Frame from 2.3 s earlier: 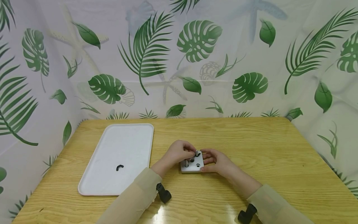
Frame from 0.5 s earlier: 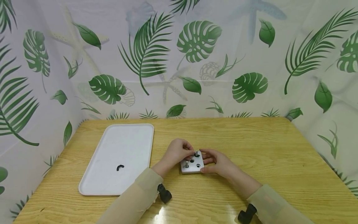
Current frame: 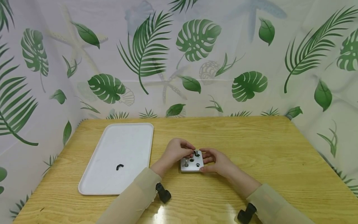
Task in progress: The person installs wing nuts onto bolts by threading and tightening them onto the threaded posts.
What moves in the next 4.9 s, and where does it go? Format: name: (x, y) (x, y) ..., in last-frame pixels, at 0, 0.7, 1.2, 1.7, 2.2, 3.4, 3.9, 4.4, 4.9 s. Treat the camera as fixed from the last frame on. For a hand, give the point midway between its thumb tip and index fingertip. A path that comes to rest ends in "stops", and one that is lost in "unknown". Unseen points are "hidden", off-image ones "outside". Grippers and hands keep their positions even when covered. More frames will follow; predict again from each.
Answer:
left hand: (198, 147) (200, 151) (201, 151) (200, 152) (200, 152) (199, 151) (193, 151) (173, 149) (155, 151)

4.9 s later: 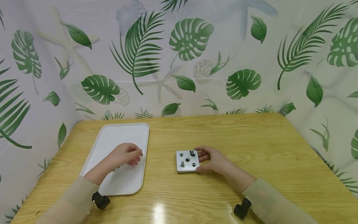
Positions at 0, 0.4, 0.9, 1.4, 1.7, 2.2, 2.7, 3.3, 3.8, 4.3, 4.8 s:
black wing nut: (115, 168) (115, 168) (115, 168) (113, 167) (114, 167) (121, 164) (130, 159) (144, 156) (155, 155) (172, 154) (180, 157)
left hand: (151, 151) (136, 154) (124, 156) (124, 163) (125, 163) (132, 158) (140, 154) (154, 151) (164, 149) (178, 148) (185, 151)

